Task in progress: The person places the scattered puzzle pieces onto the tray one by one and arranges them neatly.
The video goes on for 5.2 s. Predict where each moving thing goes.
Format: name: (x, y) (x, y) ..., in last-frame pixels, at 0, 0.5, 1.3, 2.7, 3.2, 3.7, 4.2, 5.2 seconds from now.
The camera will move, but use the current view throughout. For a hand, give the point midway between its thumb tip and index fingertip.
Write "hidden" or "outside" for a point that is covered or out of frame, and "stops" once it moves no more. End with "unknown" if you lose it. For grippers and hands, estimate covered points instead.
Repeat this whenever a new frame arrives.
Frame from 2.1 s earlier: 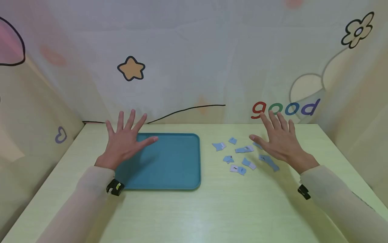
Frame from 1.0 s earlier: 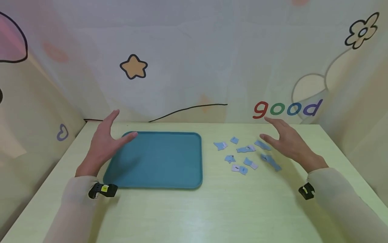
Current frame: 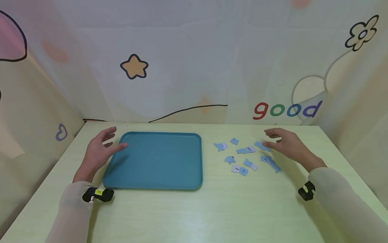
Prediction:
tapered light blue paper piece: (263, 146) (263, 146) (260, 145) (258, 141) (233, 136) (206, 134) (184, 134) (158, 136)
left hand: (128, 134) (126, 140) (126, 145) stops
right hand: (261, 137) (258, 140) (258, 144) (256, 141) (233, 136) (208, 135) (189, 134) (165, 135)

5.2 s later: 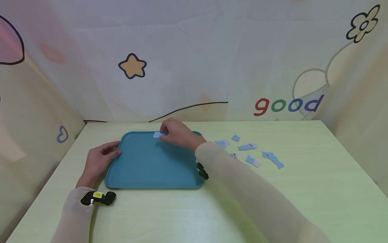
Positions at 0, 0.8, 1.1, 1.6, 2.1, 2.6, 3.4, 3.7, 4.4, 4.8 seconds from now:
tapered light blue paper piece: (159, 135) (144, 138) (138, 141) (134, 142) (136, 144) stops
right hand: (165, 134) (151, 136) (146, 139) (142, 140) (144, 138) (159, 135) (209, 127) (218, 128) (224, 135) (224, 139)

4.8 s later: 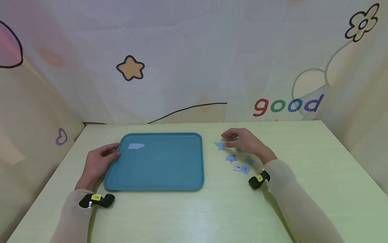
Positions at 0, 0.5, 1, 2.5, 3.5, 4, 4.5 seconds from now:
jagged blue and lilac paper piece: (221, 145) (222, 145) (222, 145) (218, 142) (182, 131) (163, 131) (155, 135)
right hand: (223, 140) (222, 143) (222, 144) (219, 142) (185, 132) (167, 131) (159, 135)

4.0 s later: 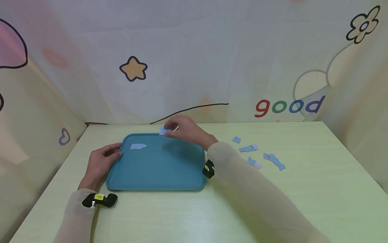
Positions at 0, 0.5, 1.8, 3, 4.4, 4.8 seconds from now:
jagged blue and lilac paper piece: (165, 131) (157, 135) (155, 144) stops
right hand: (169, 131) (161, 135) (161, 141) (200, 134) (246, 138) (249, 143)

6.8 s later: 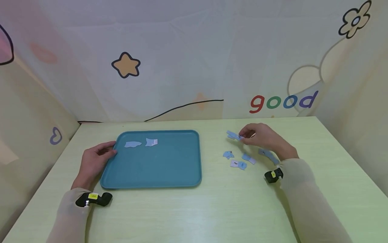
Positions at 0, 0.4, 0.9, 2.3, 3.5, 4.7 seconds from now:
long blue paper strip with lilac end: (235, 136) (222, 134) (201, 131) (170, 142) stops
right hand: (239, 138) (227, 136) (207, 134) (179, 141) (183, 137) (225, 129)

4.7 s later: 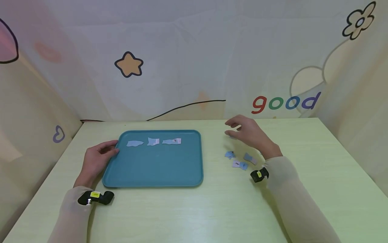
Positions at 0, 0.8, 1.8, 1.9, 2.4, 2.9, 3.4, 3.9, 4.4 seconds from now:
small square blue paper piece: hidden (234, 136) (233, 137) (233, 137) (233, 138) (232, 136) (229, 134) (215, 133) (200, 134)
right hand: (226, 129) (234, 133) (234, 136) (234, 136) (233, 138) (234, 136) (229, 135) (216, 134) (202, 134)

